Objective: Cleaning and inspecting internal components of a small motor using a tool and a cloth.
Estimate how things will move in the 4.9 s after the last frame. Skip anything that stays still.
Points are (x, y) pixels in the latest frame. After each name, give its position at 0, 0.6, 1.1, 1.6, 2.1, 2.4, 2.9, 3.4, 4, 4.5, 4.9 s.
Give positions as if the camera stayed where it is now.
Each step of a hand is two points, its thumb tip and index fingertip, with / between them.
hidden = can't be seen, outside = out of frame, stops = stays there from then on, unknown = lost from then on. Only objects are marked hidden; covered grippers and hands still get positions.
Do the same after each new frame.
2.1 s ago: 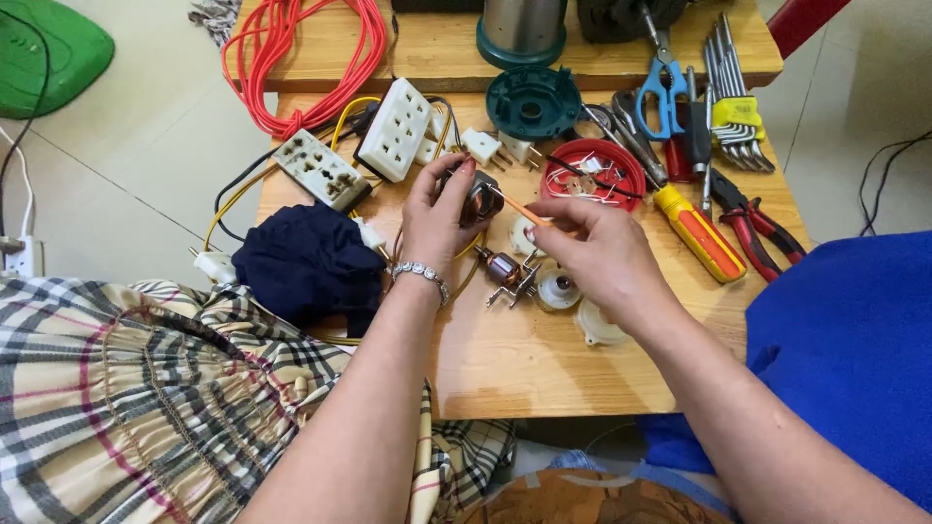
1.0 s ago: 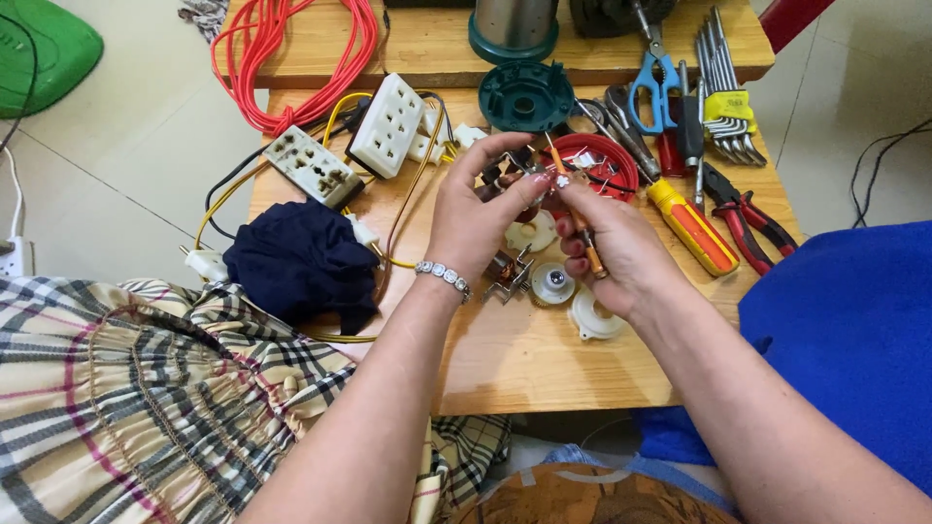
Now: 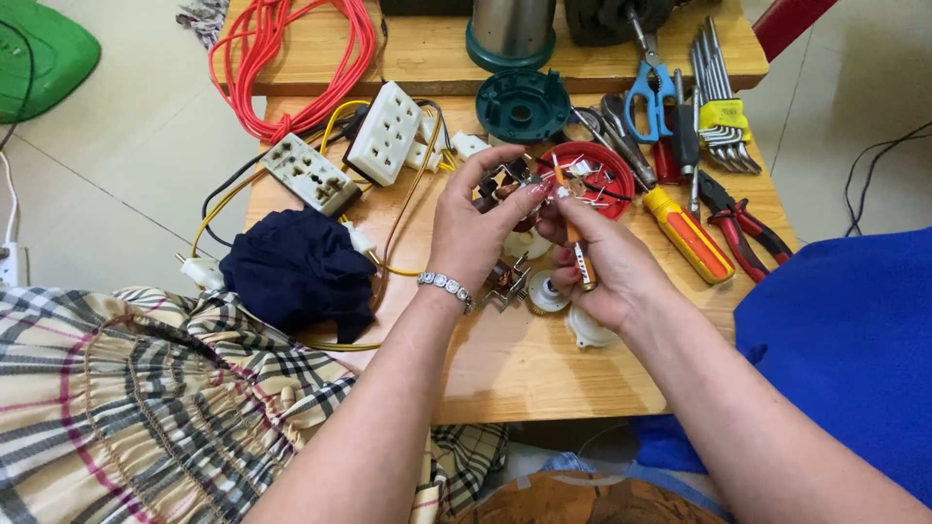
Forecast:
motor stator with copper windings: (510, 188) (509, 185) (506, 184) (505, 184) (504, 182) (504, 183) (502, 183) (492, 179) (480, 177) (482, 182) (468, 176)
small orange screwdriver: (571, 223) (570, 218) (572, 215) (568, 219) (573, 212) (569, 214) (571, 210) (571, 205) (607, 182) (624, 176) (534, 187)
left hand: (544, 191)/(519, 151) (545, 190)/(518, 149) (547, 185)/(519, 145) (547, 185)/(517, 144) (543, 184)/(516, 143) (545, 184)/(517, 144) (545, 183)/(515, 143) (521, 166)/(494, 134) (482, 142)/(466, 137) (452, 137)/(460, 159) (438, 145)/(445, 160)
right hand: (556, 192)/(550, 208) (554, 193)/(547, 204) (555, 192)/(551, 203) (554, 197)/(544, 209) (555, 196)/(553, 203) (555, 196)/(546, 205) (549, 194)/(552, 201) (543, 200)/(555, 203) (587, 192)/(594, 197) (605, 192)/(606, 192) (553, 210)/(543, 185)

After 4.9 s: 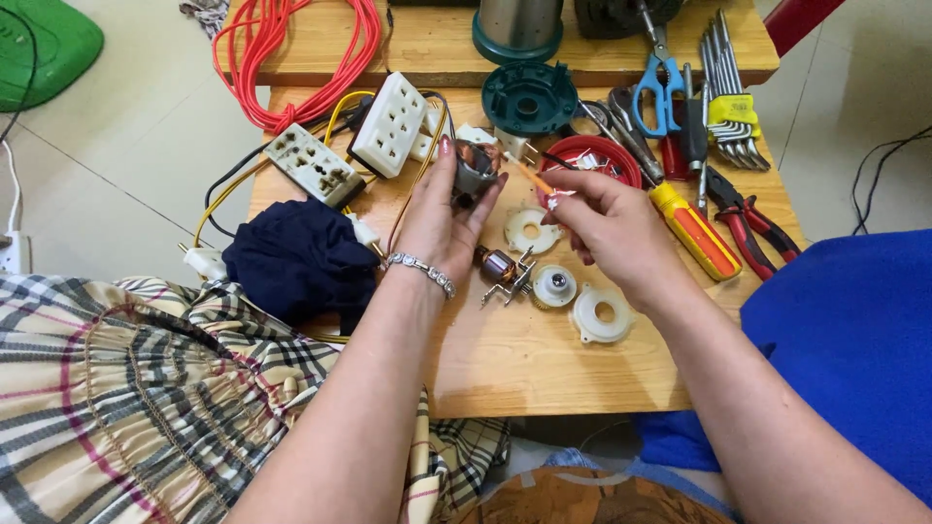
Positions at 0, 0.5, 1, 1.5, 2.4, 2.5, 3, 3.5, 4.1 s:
small orange screwdriver: (539, 182) (508, 218) stops
left hand: (442, 139)/(449, 155) (427, 132)/(439, 152) (444, 137)/(446, 144) (455, 150)/(454, 145) (464, 147)/(455, 136) (464, 145)/(455, 135) (462, 148)/(452, 143) stops
right hand: (558, 206)/(547, 180) (539, 231)/(517, 214) (532, 232)/(511, 212) (525, 245)/(512, 223) (529, 241)/(514, 228) (530, 241)/(515, 227) (527, 244)/(508, 223) (530, 235)/(515, 221) (526, 243)/(515, 223)

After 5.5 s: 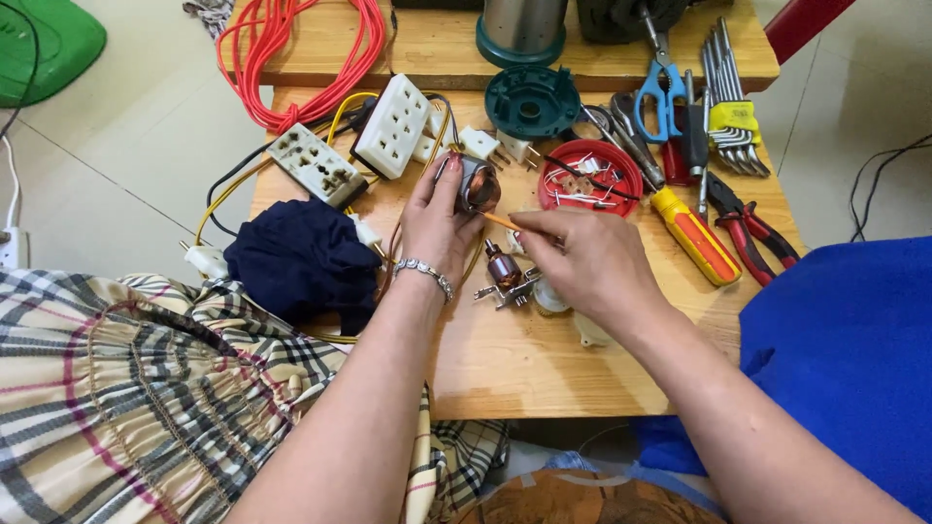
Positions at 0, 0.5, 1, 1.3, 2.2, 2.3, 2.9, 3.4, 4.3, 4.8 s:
small orange screwdriver: (505, 223) (519, 224) (525, 228) (525, 228) (522, 230) (522, 230) (525, 230) (526, 227) (518, 224) (519, 224)
right hand: (526, 243)/(512, 226) (528, 247)/(513, 221) (526, 246)/(520, 216) (527, 247)/(519, 220) (527, 247)/(521, 221) (527, 252)/(523, 225) (527, 248)/(521, 229) (523, 245)/(521, 223) (541, 230)/(527, 218) (536, 239)/(527, 219)

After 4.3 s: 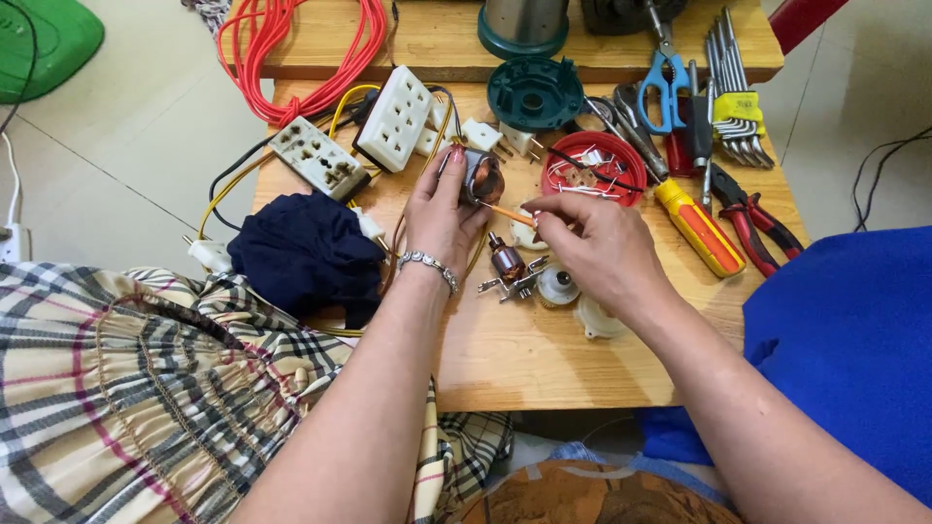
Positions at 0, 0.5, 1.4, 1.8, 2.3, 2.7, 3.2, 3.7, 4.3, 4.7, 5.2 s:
motor stator with copper windings: (481, 178) (479, 180) (480, 181) (481, 179) (481, 179) (480, 178) (479, 172) (523, 181) (520, 188) stops
small orange screwdriver: (520, 218) (521, 218) (512, 216) (529, 221) (531, 222) (529, 221) (527, 213) (541, 208) (554, 196) stops
left hand: (459, 149)/(450, 146) (459, 151)/(449, 149) (459, 151)/(450, 149) (460, 148)/(451, 148) (461, 146)/(451, 146) (460, 148)/(451, 148) (465, 141)/(449, 141) (503, 153)/(501, 150) (506, 154)/(503, 154) (502, 156)/(495, 168) (525, 154)/(503, 162)
right hand: (543, 224)/(529, 212) (538, 233)/(529, 213) (537, 230)/(528, 219) (536, 243)/(533, 211) (535, 244)/(524, 214) (533, 245)/(523, 215) (542, 234)/(536, 215) (525, 226)/(535, 218) (530, 222)/(536, 213) (531, 220)/(536, 210) (531, 213)/(537, 200)

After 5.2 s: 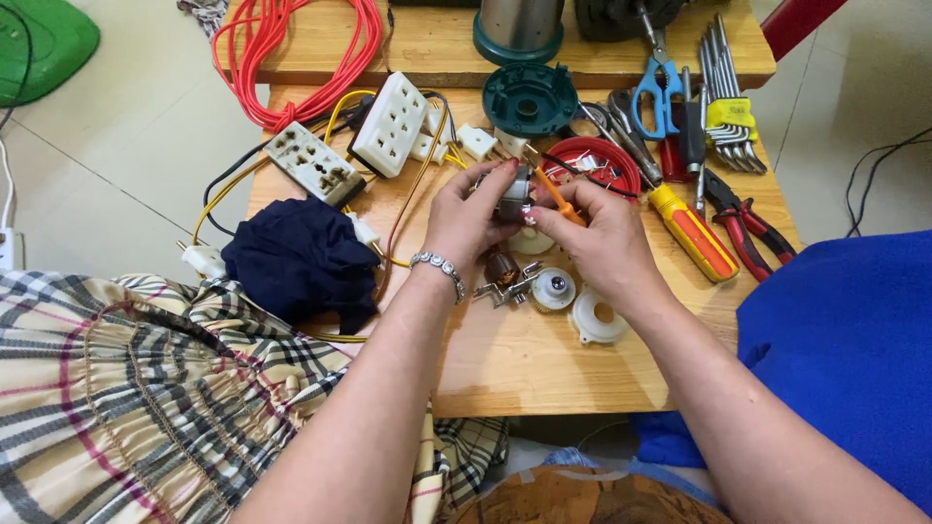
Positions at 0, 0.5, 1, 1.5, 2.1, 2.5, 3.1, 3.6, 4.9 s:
small orange screwdriver: (558, 198) (560, 197) (558, 197) (560, 197) (555, 196) (558, 195) (561, 191) (548, 195) (574, 188)

